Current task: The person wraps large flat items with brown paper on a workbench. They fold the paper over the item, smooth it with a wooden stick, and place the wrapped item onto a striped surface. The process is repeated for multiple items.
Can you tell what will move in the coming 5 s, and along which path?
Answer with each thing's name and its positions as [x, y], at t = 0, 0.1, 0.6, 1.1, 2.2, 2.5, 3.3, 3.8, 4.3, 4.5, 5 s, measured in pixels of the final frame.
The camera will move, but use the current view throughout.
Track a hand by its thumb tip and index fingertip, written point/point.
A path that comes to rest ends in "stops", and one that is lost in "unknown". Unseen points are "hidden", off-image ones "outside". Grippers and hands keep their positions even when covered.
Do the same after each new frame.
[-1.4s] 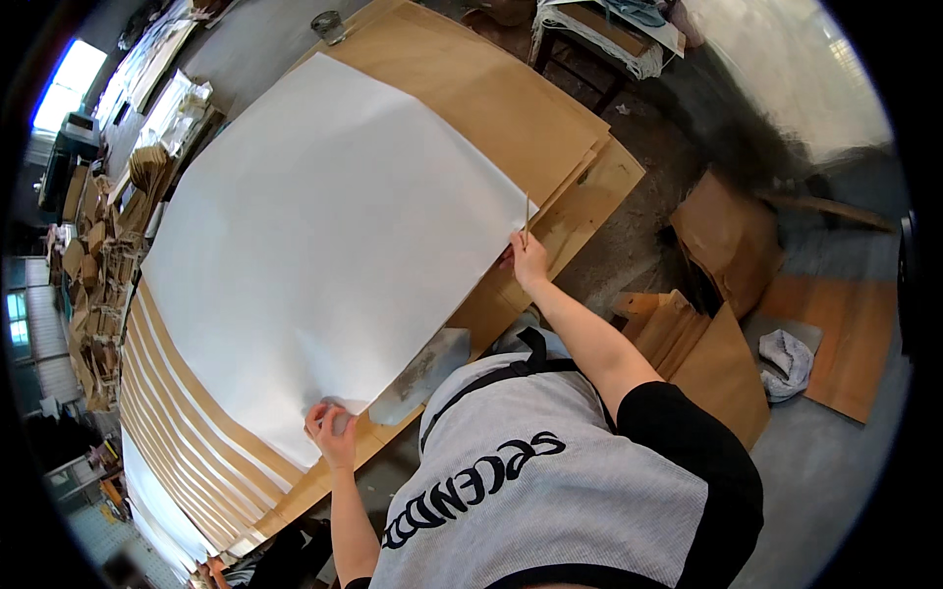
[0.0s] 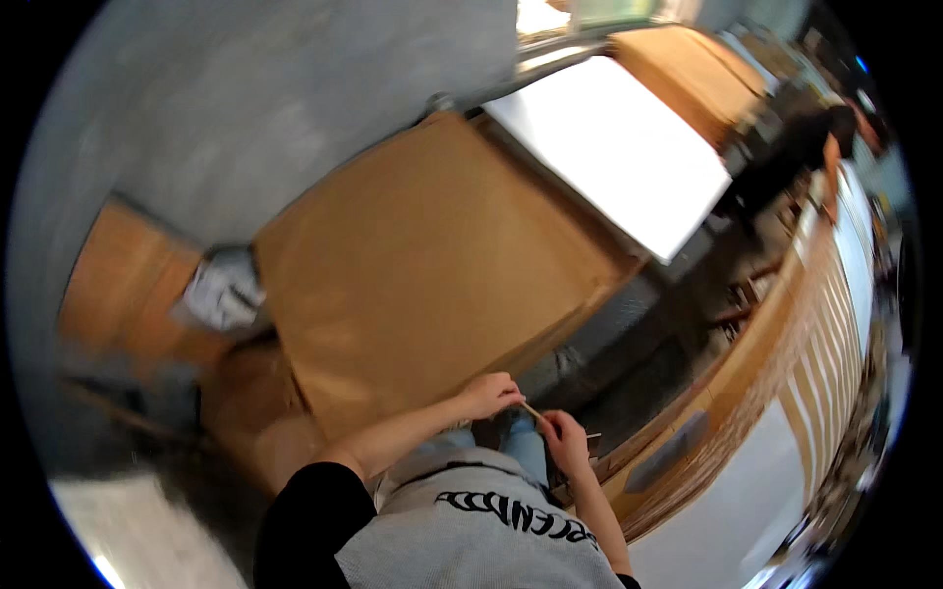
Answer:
thin wooden stick: [548, 420] [519, 415] [461, 386] [411, 360] [354, 311] [317, 329] [333, 320] [345, 315] [369, 306] [311, 340] [323, 322]
bunch of brown paper sheets: [430, 265] [430, 265] [400, 286] [394, 281] [403, 257] [406, 263] [408, 273] [414, 274] [415, 273] [410, 271] [408, 273]
left hand: [520, 400]/[515, 400] [486, 399]/[484, 402] [405, 421]/[413, 421] [397, 424]/[400, 423] [377, 488]/[381, 487] [384, 493]/[389, 493] [381, 512]/[385, 512] [378, 520]/[382, 520] [386, 522]/[391, 522] [376, 502]/[381, 502] [375, 506]/[378, 506]
right hand: [547, 422]/[549, 419] [515, 414]/[520, 411] [457, 374]/[459, 370] [422, 356]/[426, 354] [368, 311]/[365, 312] [333, 325]/[327, 324] [341, 316]/[343, 316] [351, 315]/[350, 316] [372, 311]/[372, 310] [323, 334]/[324, 333] [347, 320]/[338, 321]

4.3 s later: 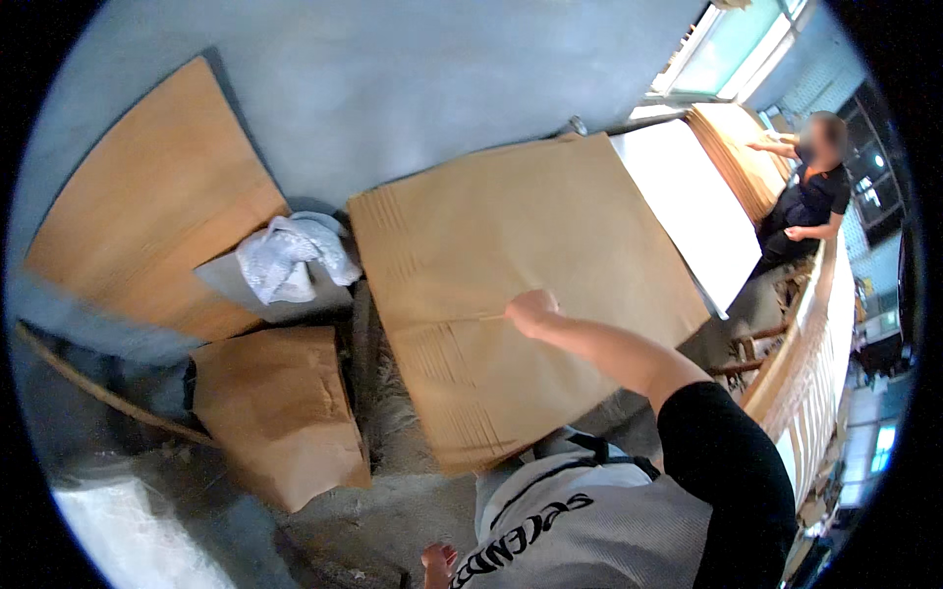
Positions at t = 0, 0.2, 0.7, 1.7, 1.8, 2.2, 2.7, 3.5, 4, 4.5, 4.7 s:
thin wooden stick: [504, 315] [427, 343] [458, 326] [617, 389] [618, 393] [618, 383] [655, 378] [660, 357] [682, 362] [715, 320] [719, 313]
bunch of brown paper sheets: [528, 287] [534, 284] [531, 288] [563, 305] [563, 303] [564, 305] [549, 290] [541, 292] [549, 291] [532, 299] [540, 292]
left hand: [437, 543]/[440, 542] [439, 524]/[443, 523] [447, 530]/[450, 530] [502, 419]/[500, 414] [510, 430]/[507, 422] [552, 403]/[552, 405] [512, 443]/[511, 447] [520, 433]/[523, 438] [513, 433]/[519, 440] [504, 442]/[507, 449] [516, 442]/[519, 450]
right hand: [509, 322]/[505, 320] [450, 339]/[445, 338] [499, 329]/[479, 328] [622, 398]/[620, 399] [623, 402]/[620, 403] [617, 401]/[613, 410] [644, 378]/[646, 388] [646, 362]/[649, 369] [673, 355]/[672, 362] [712, 326]/[715, 329] [716, 325]/[718, 328]

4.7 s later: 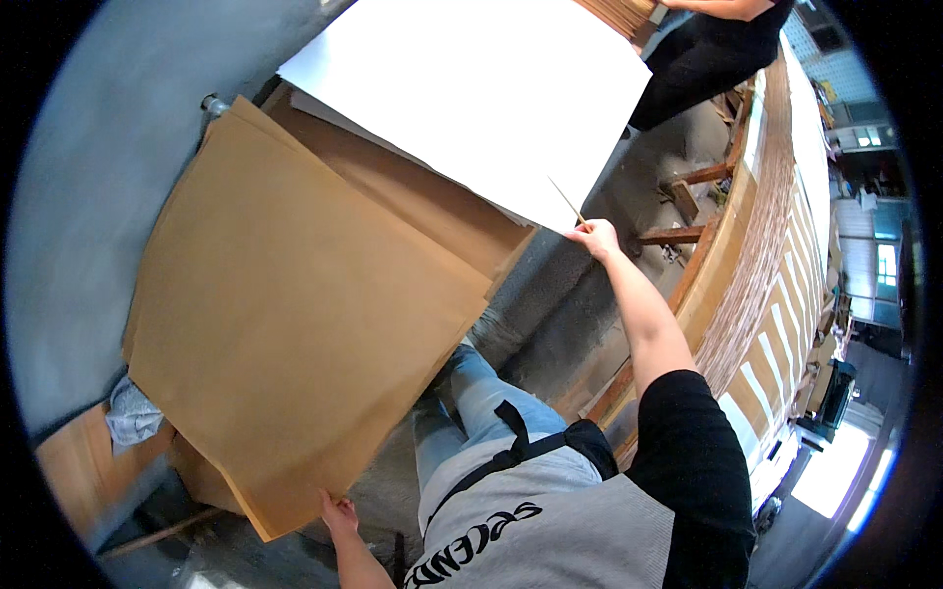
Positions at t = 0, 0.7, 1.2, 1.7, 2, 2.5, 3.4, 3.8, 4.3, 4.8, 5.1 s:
thin wooden stick: [575, 212] [402, 359] [283, 454] [307, 503] hidden hidden [525, 237] [534, 244] [506, 292] [474, 323] [465, 330]
bunch of brown paper sheets: [295, 309] [264, 341] [206, 387] [235, 430] [224, 437] [217, 447] [268, 453] [270, 452] [235, 460] [225, 473] [218, 469]
large white paper sheet: [471, 96] [383, 135] [279, 367] [248, 403] [270, 369] [282, 358] [302, 353] [304, 352] [292, 355] [299, 355] [300, 350]
left hand: [318, 489]/[329, 490] [338, 463]/[346, 459] [349, 458]/[357, 450] [352, 453]/[359, 448] [361, 463]/[370, 460] [355, 472]/[361, 470] [341, 482]/[349, 476] [343, 484]/[350, 479] [339, 478]/[351, 475] [340, 491]/[354, 488] [333, 498]/[347, 493]
right hand: [571, 236]/[578, 236] [436, 248]/[428, 247] [301, 470]/[306, 464] [318, 508]/[325, 504] [393, 443]/[404, 438] [491, 317]/[495, 324] [510, 247]/[514, 254] [516, 247]/[520, 253] [495, 301]/[503, 308] [472, 337]/[477, 345] [463, 343]/[465, 353]

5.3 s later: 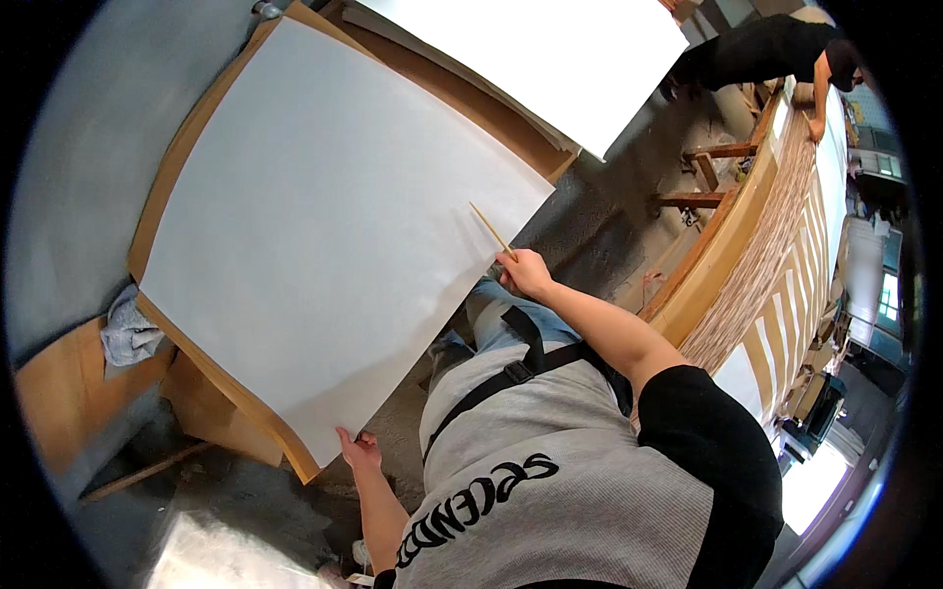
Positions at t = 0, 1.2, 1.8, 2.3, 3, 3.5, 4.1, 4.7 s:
thin wooden stick: [502, 244] [567, 227] hidden hidden [498, 507] stops
bunch of brown paper sheets: [218, 383] [279, 315] [894, 263] [739, 557] [733, 402] [735, 397] [734, 391] [733, 385]
large white paper sheet: [336, 236] [471, 257] [736, 578] outside [688, 487] [688, 477] [693, 467] [689, 463]
left hand: [335, 429]/[350, 424] [23, 265]/[45, 227] unknown
right hand: [498, 256]/[501, 272] [538, 267]/[524, 278] unknown

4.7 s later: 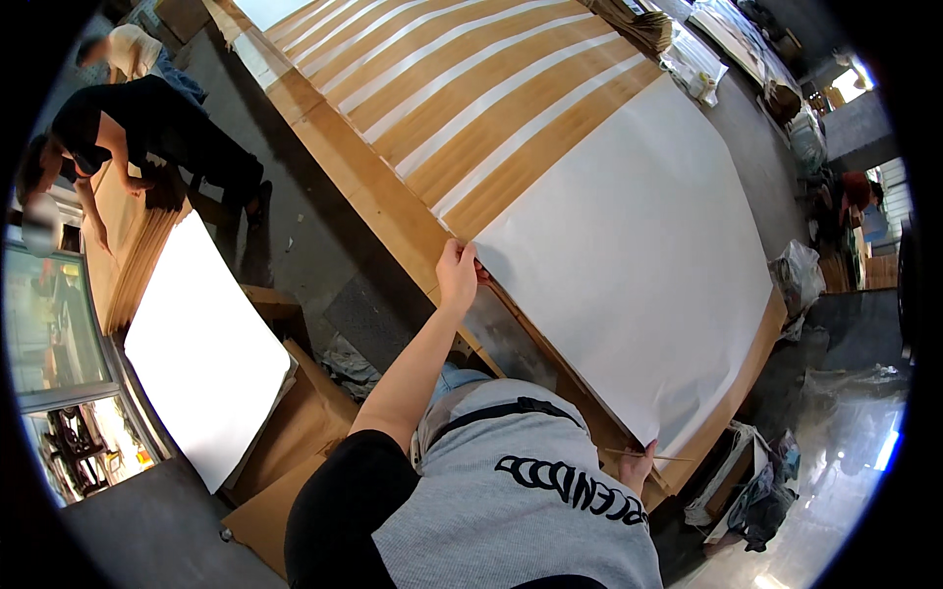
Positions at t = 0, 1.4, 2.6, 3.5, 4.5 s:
thin wooden stick: [644, 455] [648, 466] [626, 435] [430, 525] outside
bunch of brown paper sheets: [542, 150] [545, 111] [545, 111] [545, 111] hidden
large white paper sheet: [641, 258] [682, 314] [726, 320] [583, 483] hidden
bunch of brown paper sheets: [273, 515] [273, 515] [273, 515] [273, 515] [385, 588]
left hand: [472, 245]/[473, 253] [522, 320]/[528, 314] [512, 312]/[516, 308] [483, 553]/[483, 549] [594, 537]/[594, 537]
right hand: [658, 442]/[652, 433] [653, 454]/[646, 446] [621, 443]/[610, 447] [440, 526]/[446, 517] outside/[411, 588]

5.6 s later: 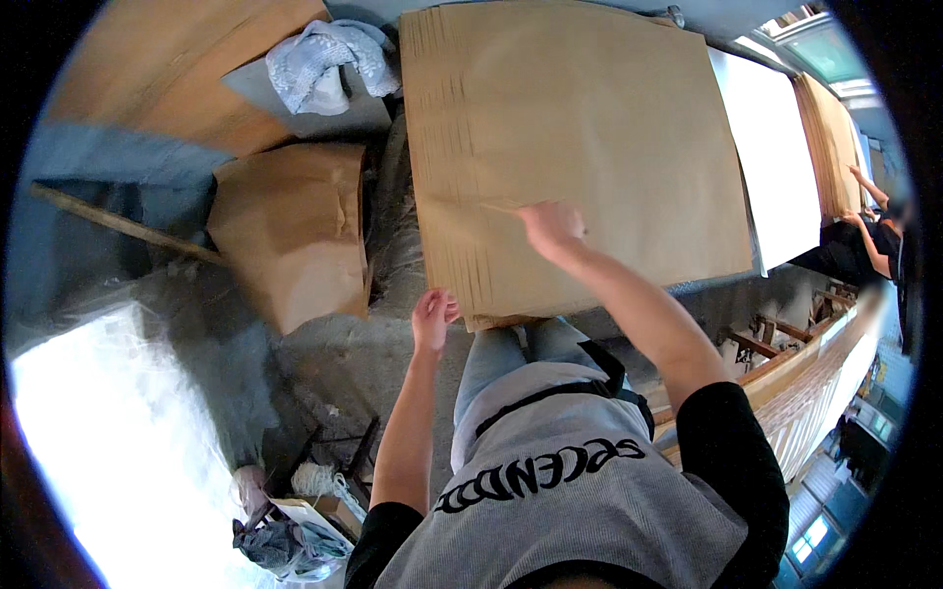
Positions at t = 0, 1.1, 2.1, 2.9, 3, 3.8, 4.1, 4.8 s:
thin wooden stick: [511, 211] [656, 302] [715, 248] [696, 255] [697, 251] [695, 261] [730, 284] [760, 280]
bunch of brown paper sheets: [582, 162] [617, 188] [610, 149] [598, 141] [606, 146] [638, 167] [620, 159] [611, 155]
left hand: [444, 293]/[448, 292] [558, 282]/[560, 282] [533, 267]/[531, 273] [532, 263]/[524, 265] [535, 265]/[528, 268] [525, 282]/[530, 290] [510, 285]/[515, 292] [499, 287]/[503, 293]
right hand: [538, 222]/[520, 216] [639, 311]/[631, 318] [694, 248]/[694, 260] [688, 252]/[685, 256] [688, 253]/[686, 259] [685, 264]/[685, 278] [723, 286]/[718, 291] [755, 279]/[754, 282]

